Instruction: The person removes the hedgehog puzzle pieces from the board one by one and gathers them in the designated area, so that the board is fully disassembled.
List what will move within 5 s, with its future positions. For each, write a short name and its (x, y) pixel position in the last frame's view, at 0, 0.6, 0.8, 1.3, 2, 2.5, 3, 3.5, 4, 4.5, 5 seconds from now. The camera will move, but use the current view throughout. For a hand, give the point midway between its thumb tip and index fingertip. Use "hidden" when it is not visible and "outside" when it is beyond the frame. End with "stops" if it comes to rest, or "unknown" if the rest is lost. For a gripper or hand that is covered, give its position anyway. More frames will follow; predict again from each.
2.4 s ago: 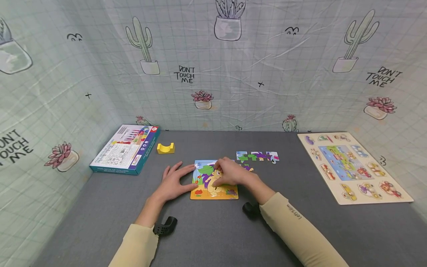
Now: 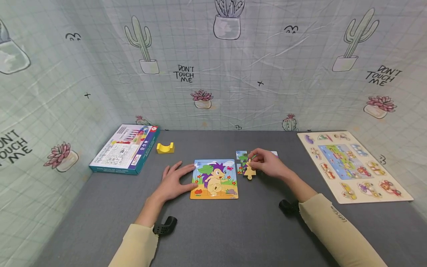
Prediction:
tan hedgehog torso puzzle piece: (250, 172) (260, 170) stops
right hand: (248, 162) (260, 162) (260, 164) (260, 170) (259, 170) (253, 167) (231, 171) (223, 178) stops

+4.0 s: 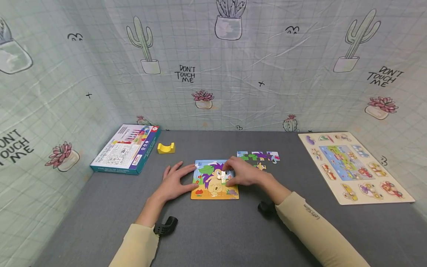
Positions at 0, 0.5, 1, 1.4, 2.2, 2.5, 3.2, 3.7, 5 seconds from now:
hedgehog chin and flower puzzle piece: (227, 177) (227, 177) (226, 176) (231, 172) (272, 169) (275, 169) stops
right hand: (223, 179) (224, 177) (224, 178) (232, 172) (268, 168) (273, 167) (272, 168) (272, 165) (217, 169)

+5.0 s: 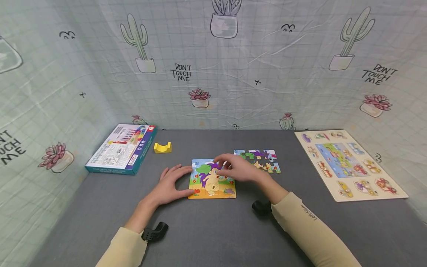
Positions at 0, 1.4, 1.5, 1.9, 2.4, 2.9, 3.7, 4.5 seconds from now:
orange corner puzzle piece with red apples: (197, 191) (196, 190) (196, 190) (196, 189) (198, 188) (214, 183) (239, 183) (243, 183)
right hand: (214, 169) (195, 189) (195, 189) (195, 185) (196, 180) (213, 173) (238, 176) (242, 177)

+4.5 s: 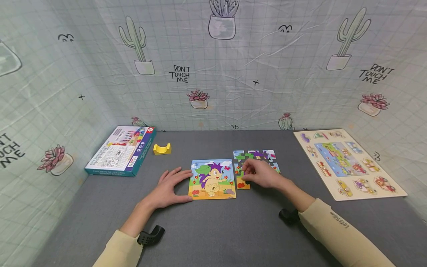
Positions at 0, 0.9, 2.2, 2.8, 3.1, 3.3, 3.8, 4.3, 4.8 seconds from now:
hedgehog feet puzzle piece: (212, 191) (212, 191) (212, 191) (212, 191) (211, 190) (211, 189) (212, 186) (227, 182) (254, 183)
right hand: (242, 177) (241, 178) (218, 184) (214, 190) (214, 190) (214, 189) (215, 186) (231, 177) (258, 179)

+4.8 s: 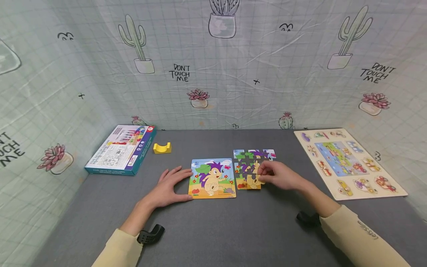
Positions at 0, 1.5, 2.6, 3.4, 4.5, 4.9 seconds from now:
right hand: (258, 178) (262, 183) (227, 181) (222, 186) (224, 182) (224, 181)

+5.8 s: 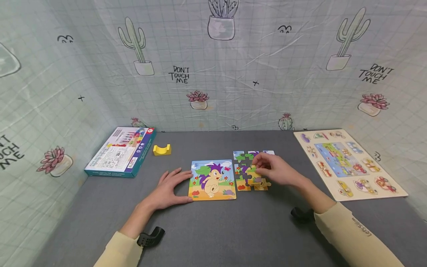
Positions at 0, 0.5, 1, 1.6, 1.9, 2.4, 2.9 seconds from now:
orange corner puzzle piece with purple rock: (258, 179) (271, 180) (279, 184) stops
right hand: (253, 169) (270, 171) (277, 175) (277, 179) (276, 183) stops

